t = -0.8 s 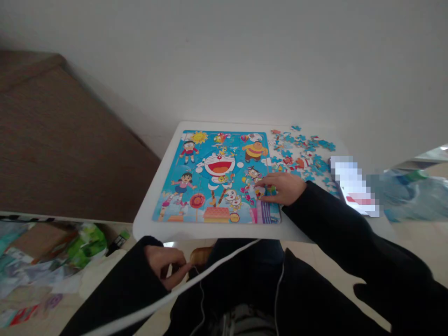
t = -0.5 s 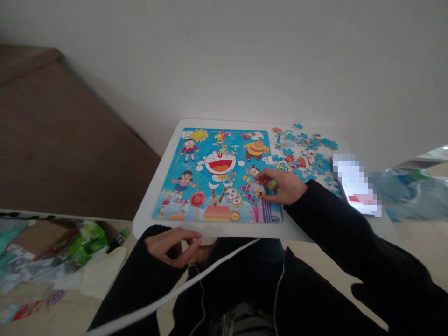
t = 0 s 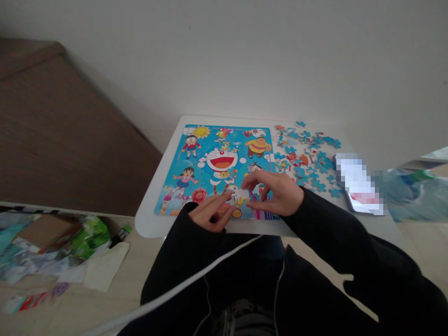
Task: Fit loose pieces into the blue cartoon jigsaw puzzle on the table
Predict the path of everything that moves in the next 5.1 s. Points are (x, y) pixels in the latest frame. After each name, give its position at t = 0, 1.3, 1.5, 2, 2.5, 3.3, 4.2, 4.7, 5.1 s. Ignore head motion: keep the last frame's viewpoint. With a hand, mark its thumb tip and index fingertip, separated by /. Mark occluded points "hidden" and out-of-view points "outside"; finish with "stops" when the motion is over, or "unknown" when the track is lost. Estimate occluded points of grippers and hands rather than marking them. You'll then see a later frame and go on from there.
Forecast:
white and yellow puzzle piece: (241, 197) (223, 191) (223, 192) (242, 205) hidden hidden hidden hidden hidden
left hand: (232, 206)/(232, 193) (217, 191)/(215, 193) (217, 192)/(215, 193) (240, 209)/(239, 207) (233, 194)/(231, 186) (228, 195)/(228, 183) stops
right hand: (248, 202)/(242, 190) (243, 187)/(238, 184) (243, 191)/(238, 188) (250, 220)/(243, 200) (323, 183)/(317, 178) (420, 231)/(406, 216) (339, 206)/(350, 187) (312, 190)/(310, 177) (314, 186)/(312, 179)

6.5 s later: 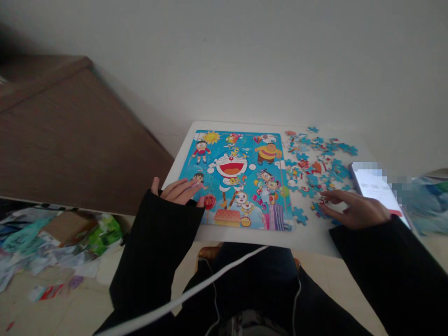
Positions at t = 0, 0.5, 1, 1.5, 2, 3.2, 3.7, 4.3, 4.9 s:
white puzzle piece with black and red markings: hidden (318, 200) (318, 202) (322, 195) (307, 187) (276, 157) (241, 151) (294, 151) (295, 126)
left hand: (202, 194)/(201, 186) (256, 220)/(255, 203) (260, 217)/(262, 199) (265, 215)/(267, 196) (265, 214)/(267, 196) (226, 174)/(227, 160) (228, 158)/(231, 151) (224, 154)/(222, 152) (224, 155)/(222, 148)
right hand: (320, 203)/(321, 193) (319, 202)/(325, 196) (315, 204)/(323, 197) (318, 197)/(325, 189) (307, 194)/(305, 178) (278, 162)/(273, 153) (243, 156)/(235, 148) (293, 157)/(289, 149) (294, 133)/(293, 121)

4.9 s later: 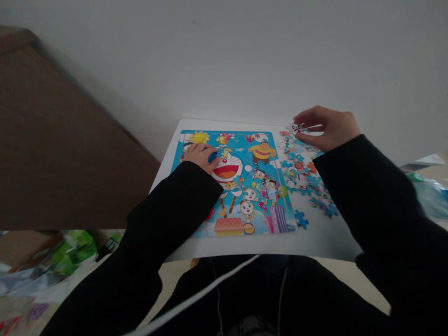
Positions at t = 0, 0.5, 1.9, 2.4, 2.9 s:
white puzzle piece with black and red markings: (295, 128) (305, 171) (268, 183) hidden hidden
left hand: (218, 157)/(215, 150) (222, 164)/(219, 158) (238, 189)/(240, 172) (245, 194)/(249, 175) (249, 202)/(251, 175)
right hand: (295, 135)/(293, 122) (305, 175)/(303, 168) (272, 199)/(266, 190) (253, 203)/(249, 170) (255, 195)/(249, 168)

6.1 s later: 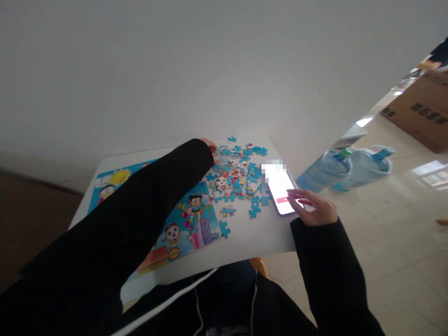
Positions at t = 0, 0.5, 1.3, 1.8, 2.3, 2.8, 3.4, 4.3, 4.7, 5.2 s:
right hand: (290, 197)/(287, 192) (253, 218)/(250, 212) (171, 266)/(165, 258) (164, 249)/(164, 240) (174, 247)/(158, 256) (171, 245)/(161, 248) (188, 245)/(181, 246) (258, 200)/(256, 186) (253, 197)/(252, 188) (253, 196)/(251, 193)

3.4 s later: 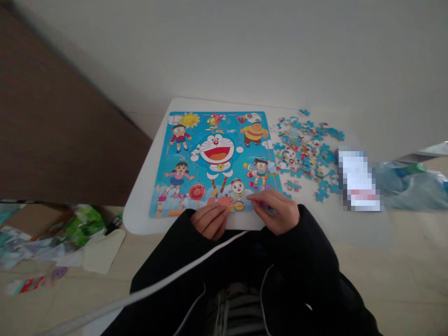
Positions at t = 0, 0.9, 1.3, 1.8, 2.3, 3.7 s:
left hand: (223, 219)/(229, 213) (243, 212)/(250, 212) (252, 212)/(256, 212) (252, 214)/(256, 212) (250, 216)/(255, 213) (247, 221)/(250, 219)
right hand: (255, 200)/(246, 199) (323, 183)/(325, 168) (317, 179)/(316, 169) (321, 177)/(315, 174) (318, 184)/(312, 181) (299, 167)/(296, 156)

